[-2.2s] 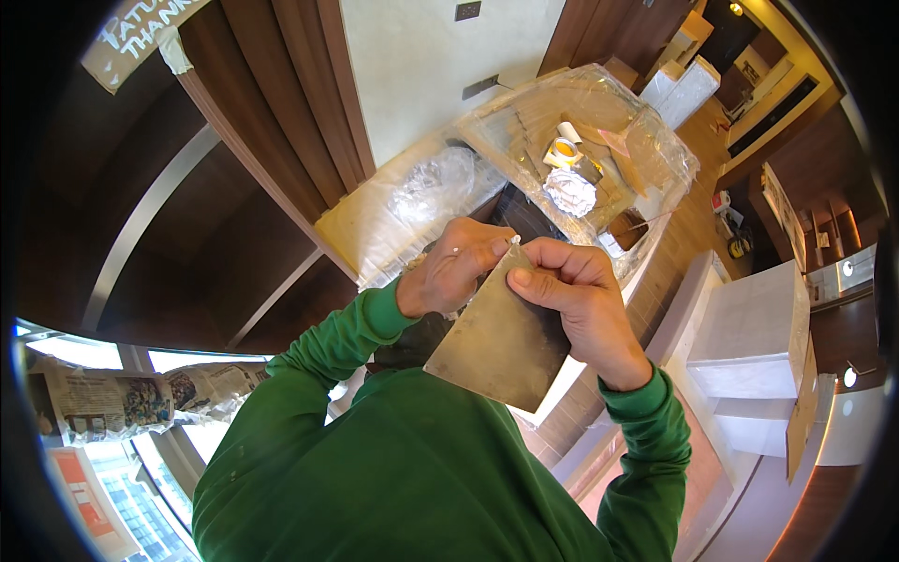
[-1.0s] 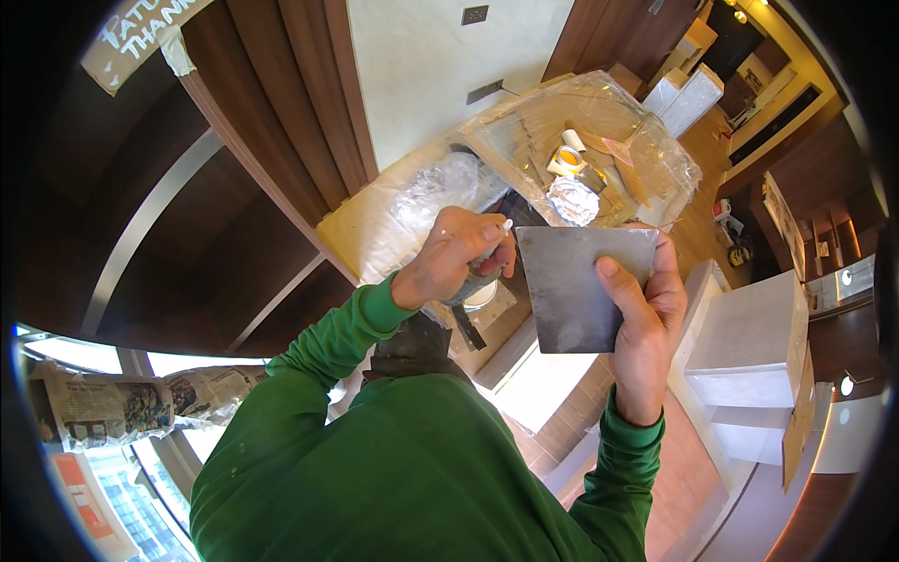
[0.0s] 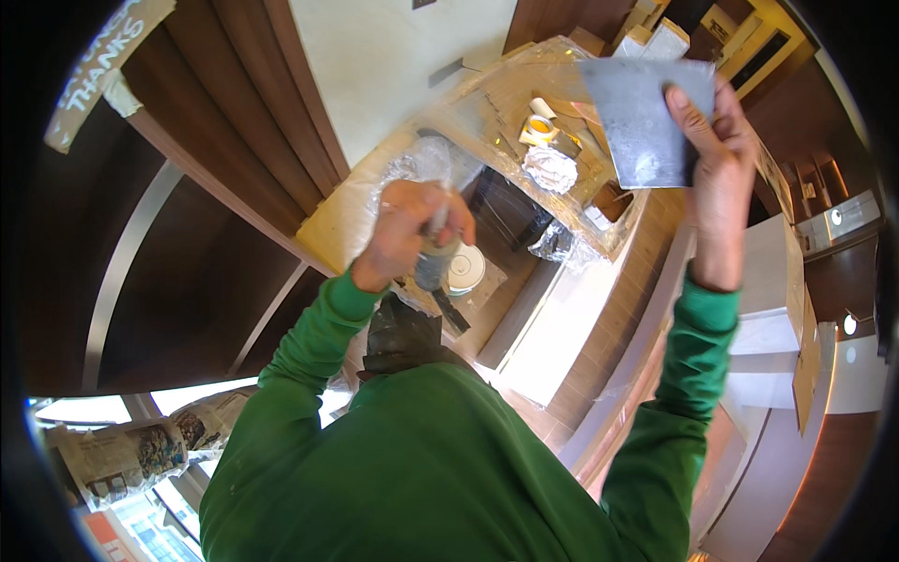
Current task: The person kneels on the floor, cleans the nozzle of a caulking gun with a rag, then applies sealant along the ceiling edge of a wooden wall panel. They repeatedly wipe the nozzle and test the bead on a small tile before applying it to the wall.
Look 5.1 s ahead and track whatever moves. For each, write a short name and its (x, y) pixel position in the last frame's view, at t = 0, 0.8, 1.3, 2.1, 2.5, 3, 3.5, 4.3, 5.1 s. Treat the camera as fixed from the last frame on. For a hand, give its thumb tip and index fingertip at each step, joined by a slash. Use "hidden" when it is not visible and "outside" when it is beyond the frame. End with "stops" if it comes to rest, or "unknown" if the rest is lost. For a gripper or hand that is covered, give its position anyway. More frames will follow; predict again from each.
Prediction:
flat gray metal scraper plate: (646, 121) (555, 172) (562, 146) stops
gray caulking gun with sealant tube: (434, 264) (409, 204) (405, 192) (369, 220) (472, 189) (547, 216) (539, 221) (498, 235) (460, 254)
left hand: (434, 189)/(454, 236) (285, 152)/(341, 205) (298, 140)/(334, 189) (197, 79)/(249, 137) (334, 21)/(394, 75) (469, 37)/(476, 95) (467, 26)/(462, 92) (547, 116)/(541, 163) (579, 218)/(558, 231)
right hand: (663, 113)/(660, 84) (565, 167)/(569, 168) (538, 197)/(535, 204) (471, 271)/(459, 279) (564, 326)/(529, 316) (578, 339)/(541, 344) (580, 357)/(548, 379) (473, 270)/(469, 268) (415, 305)/(423, 293)

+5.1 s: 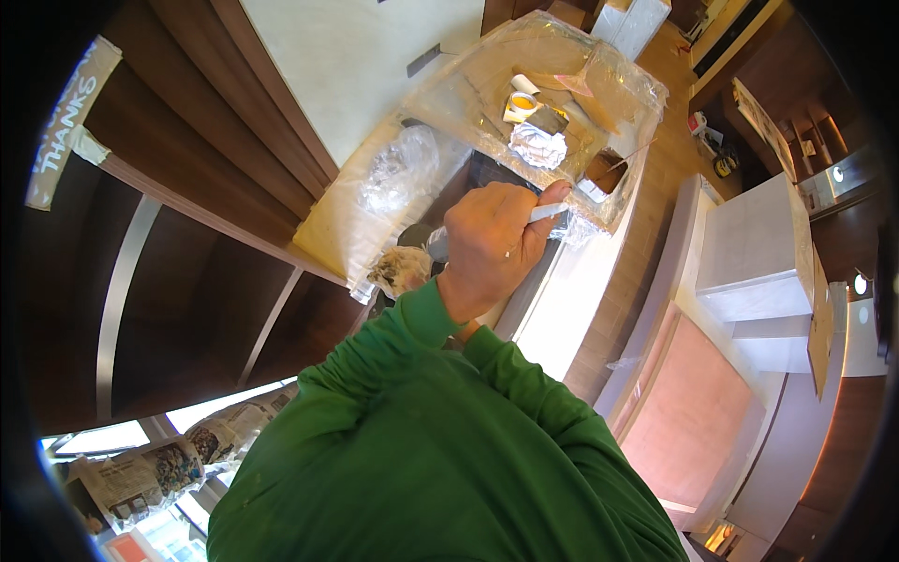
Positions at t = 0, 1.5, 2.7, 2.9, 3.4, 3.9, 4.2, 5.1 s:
gray caulking gun with sealant tube: (444, 244) (427, 256) (431, 266) (427, 268) (424, 260) (422, 257) (545, 232) (524, 196)
stained crumpled rag: (400, 270) (400, 270) (400, 270) (400, 270) (400, 270) (400, 270) (400, 270) (292, 139)
left hand: (555, 195)/(533, 212) (532, 203)/(500, 222) (545, 238)/(534, 235) (547, 238)/(535, 235) (537, 235)/(525, 233) (526, 245)/(521, 207) (368, 207)/(368, 203) (274, 145)/(281, 111)
right hand: (410, 299)/(419, 285) (408, 313)/(407, 297) (408, 307)/(408, 292) (409, 305)/(410, 293) (406, 302)/(409, 294) (404, 304)/(409, 290) (458, 284)/(465, 282) (497, 253)/(502, 247)

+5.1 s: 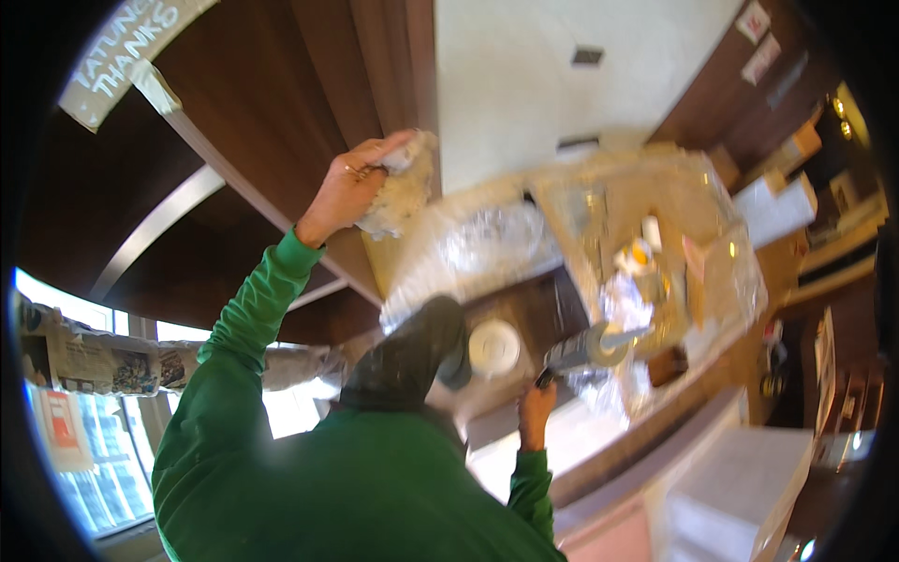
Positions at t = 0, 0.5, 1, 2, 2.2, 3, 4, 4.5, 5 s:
gray caulking gun with sealant tube: (583, 350) (612, 171) (622, 81) outside hidden hidden hidden hidden hidden
stained crumpled rag: (399, 190) (376, 0) (471, 9) hidden hidden hidden hidden hidden hidden
left hand: (381, 174)/(408, 143) (392, 5)/(395, 22) (473, 39)/(470, 36) unknown
right hand: (525, 384)/(533, 380) (556, 225)/(553, 234) (574, 123)/(584, 125) outside outside unknown

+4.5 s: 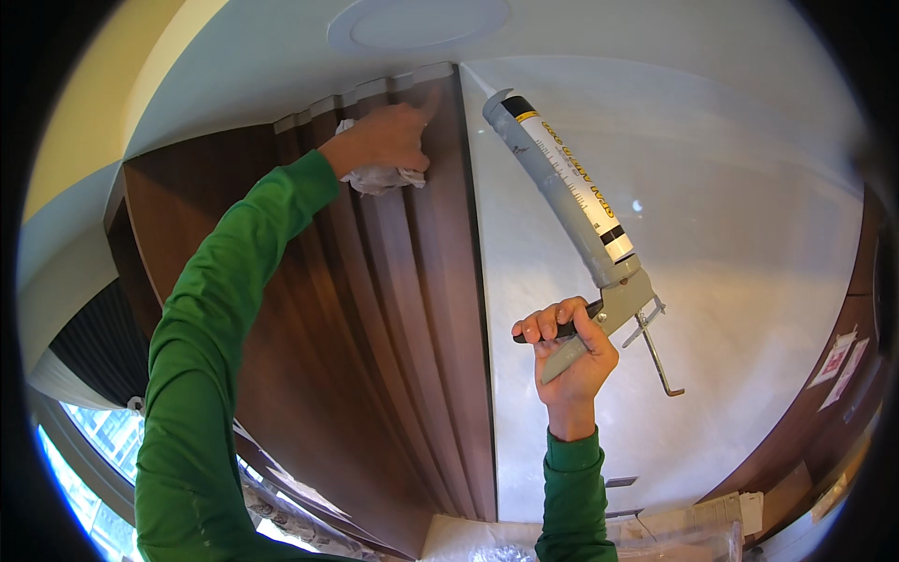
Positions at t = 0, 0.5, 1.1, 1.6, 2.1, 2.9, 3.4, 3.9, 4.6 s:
gray caulking gun with sealant tube: (569, 200) (565, 199) (564, 198) (566, 195) (568, 196) (564, 195) (562, 195) (556, 197) (598, 353)
stained crumpled rag: (379, 173) (386, 175) (395, 176) (405, 172) (409, 171) (409, 174) (409, 172) (407, 174) (397, 193)
left hand: (417, 156)/(433, 89) (422, 161)/(433, 88) (436, 162)/(441, 86) (446, 159)/(451, 84) (448, 160)/(454, 84) (450, 161)/(453, 86) (451, 159)/(452, 84) (447, 160)/(449, 86) (433, 172)/(439, 114)
right hand: (583, 309)/(569, 319) (581, 308)/(565, 320) (580, 305)/(562, 318) (562, 301)/(560, 329) (560, 304)/(559, 331) (551, 308)/(550, 331) (549, 307)/(548, 330) (547, 318)/(542, 335) (588, 492)/(568, 487)

